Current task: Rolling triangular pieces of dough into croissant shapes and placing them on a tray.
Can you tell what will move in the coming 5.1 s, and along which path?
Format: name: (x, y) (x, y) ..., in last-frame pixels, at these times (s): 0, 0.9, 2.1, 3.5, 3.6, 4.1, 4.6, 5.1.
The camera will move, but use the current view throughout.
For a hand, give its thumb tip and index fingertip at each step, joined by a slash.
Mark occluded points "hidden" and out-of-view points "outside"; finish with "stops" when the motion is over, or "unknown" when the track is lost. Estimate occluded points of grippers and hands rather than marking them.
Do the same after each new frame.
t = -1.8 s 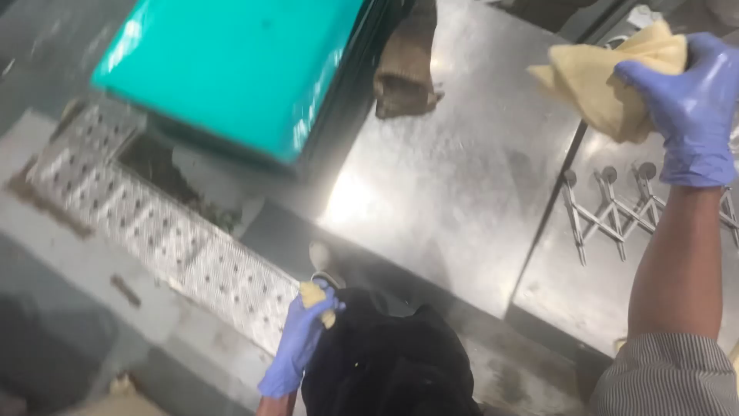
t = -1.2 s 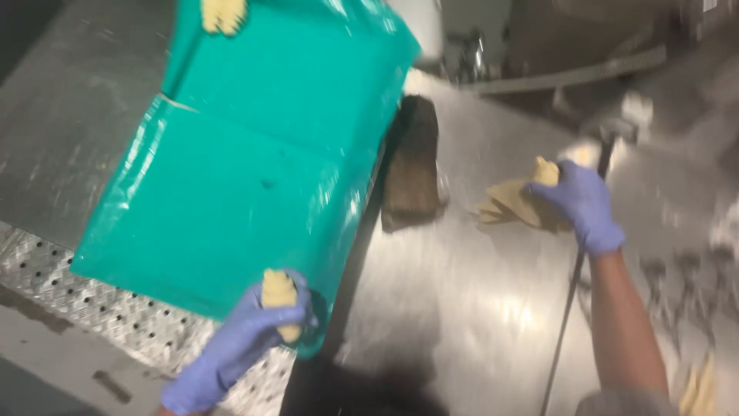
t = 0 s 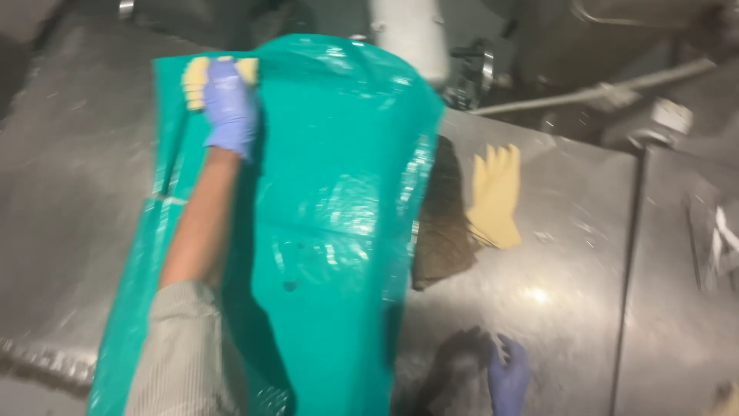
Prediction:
rolled croissant: (246, 73) (241, 112) stops
croissant dough triangle: hidden hidden (504, 365) outside outside (495, 399) (482, 398) (488, 374)
left hand: (242, 72)/(235, 69) outside (470, 374)/(482, 359) outside outside outside outside outside
right hand: (492, 344)/(503, 336) (486, 243)/(490, 220) (506, 399)/(498, 399) outside/(564, 398) (588, 413)/(549, 384) (497, 367)/(481, 359) (486, 354)/(472, 351) (498, 290)/(481, 289)

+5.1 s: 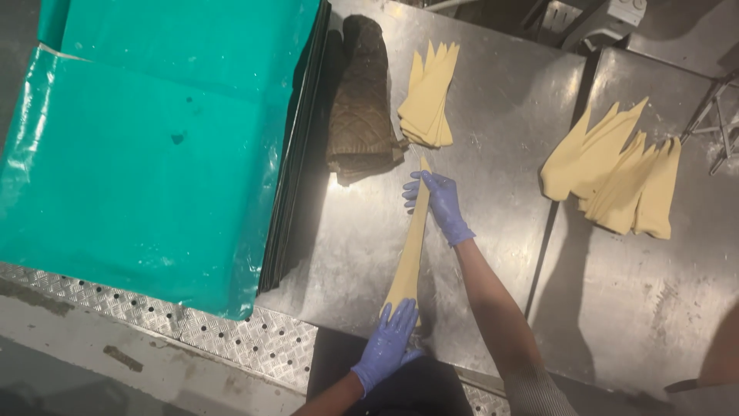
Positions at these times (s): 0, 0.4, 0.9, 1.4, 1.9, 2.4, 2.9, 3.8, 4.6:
left hand: (422, 352)/(414, 308) (418, 356)/(412, 312) (423, 356)/(412, 313) (373, 321)/(378, 305) (372, 320)/(376, 315) (385, 313)/(384, 308) (379, 312)/(381, 303) (380, 327)/(379, 323) (388, 328)/(383, 321)
right hand: (423, 172)/(412, 177) (429, 139)/(419, 146) (429, 135)/(423, 140) (423, 315)/(423, 295) (417, 330)/(416, 317) (408, 319)/(410, 312) (412, 324)/(413, 316) (407, 335)/(406, 320) (398, 333)/(404, 326)

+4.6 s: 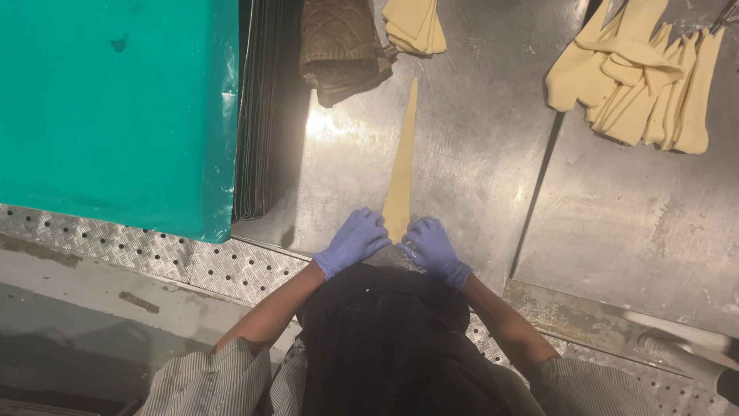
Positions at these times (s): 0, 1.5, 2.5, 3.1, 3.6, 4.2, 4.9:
croissant dough triangle: (402, 178) (401, 177) (401, 174) (403, 169) (405, 162) (404, 158) (417, 178)
left hand: (388, 244)/(383, 238) (388, 239)/(388, 230) (387, 234)/(385, 225) (392, 229)/(390, 220) (395, 222)/(394, 210) (397, 208)/(395, 199) (410, 192)/(414, 179)
right hand: (399, 250)/(405, 243) (401, 243)/(403, 233) (400, 239)/(401, 225) (403, 231)/(402, 218) (401, 220)/(403, 207) (402, 210)/(404, 198) (409, 199)/(443, 148)

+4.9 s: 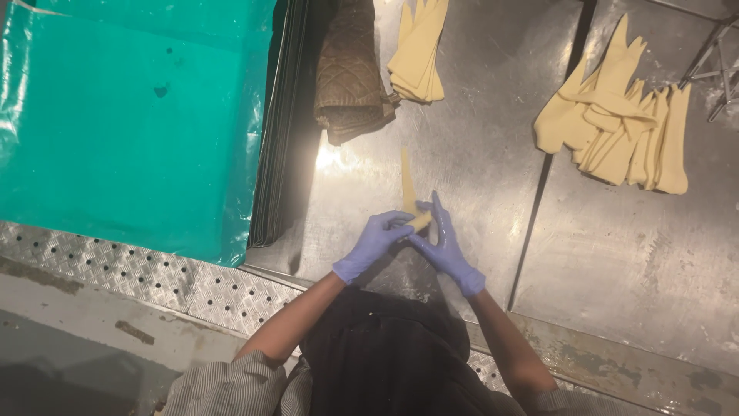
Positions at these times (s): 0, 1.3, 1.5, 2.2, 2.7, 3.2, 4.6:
croissant dough triangle: (417, 217) (458, 271) (456, 269) (462, 267) stops
left hand: (410, 230)/(414, 218) (444, 281)/(460, 261) (447, 280)/(457, 249) (454, 279)/(463, 250) (454, 274)/(468, 252) (451, 268)/(461, 244) (453, 266)/(464, 246)
right hand: (409, 236)/(441, 191) (460, 285)/(464, 224) (459, 288)/(465, 228) (464, 287)/(468, 229) (470, 283)/(475, 224) (469, 282)/(478, 222) (475, 277)/(486, 220)

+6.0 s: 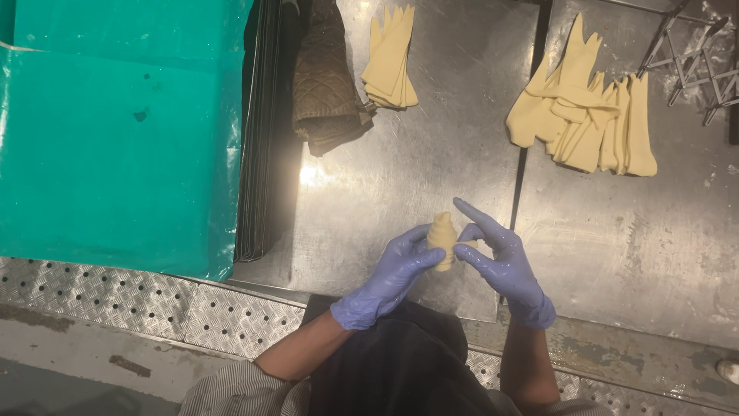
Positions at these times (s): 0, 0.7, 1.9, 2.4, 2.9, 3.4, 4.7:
croissant dough triangle: (442, 240) (451, 248) outside outside outside outside hidden
croissant dough triangle: hidden hidden hidden hidden hidden (397, 62) (393, 275)
left hand: (439, 252)/(445, 228) (446, 260)/(455, 236) outside outside (96, 15)/outside unknown
right hand: (455, 253)/(459, 202) (466, 254)/(468, 207) (483, 137)/(485, 102) (418, 210)/(432, 189) (367, 114)/(382, 88) (400, 67)/(401, 73) (407, 242)/(390, 239)

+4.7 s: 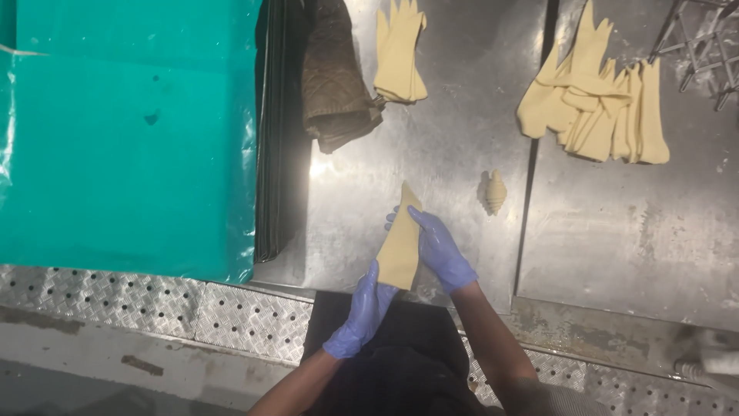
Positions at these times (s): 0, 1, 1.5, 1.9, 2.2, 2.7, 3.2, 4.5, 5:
croissant dough triangle: (401, 243) (382, 238) (388, 215) (383, 213) (383, 231) (387, 231) stops
left hand: (371, 260)/(398, 252) (386, 311)/(386, 273) (386, 312)/(388, 275) (382, 314)/(385, 278) (384, 315)/(380, 281) (350, 284)/(360, 277) (364, 289)/(364, 283) (367, 291)/(372, 283) (370, 293)/(372, 281)
right hand: (412, 210)/(395, 209) (386, 192)/(382, 192) (400, 128)/(394, 133) (397, 97)/(388, 105) (406, 122)/(400, 124) (401, 296)/(399, 283) (398, 294)/(397, 287) (401, 291)/(399, 283) (393, 296)/(396, 283)

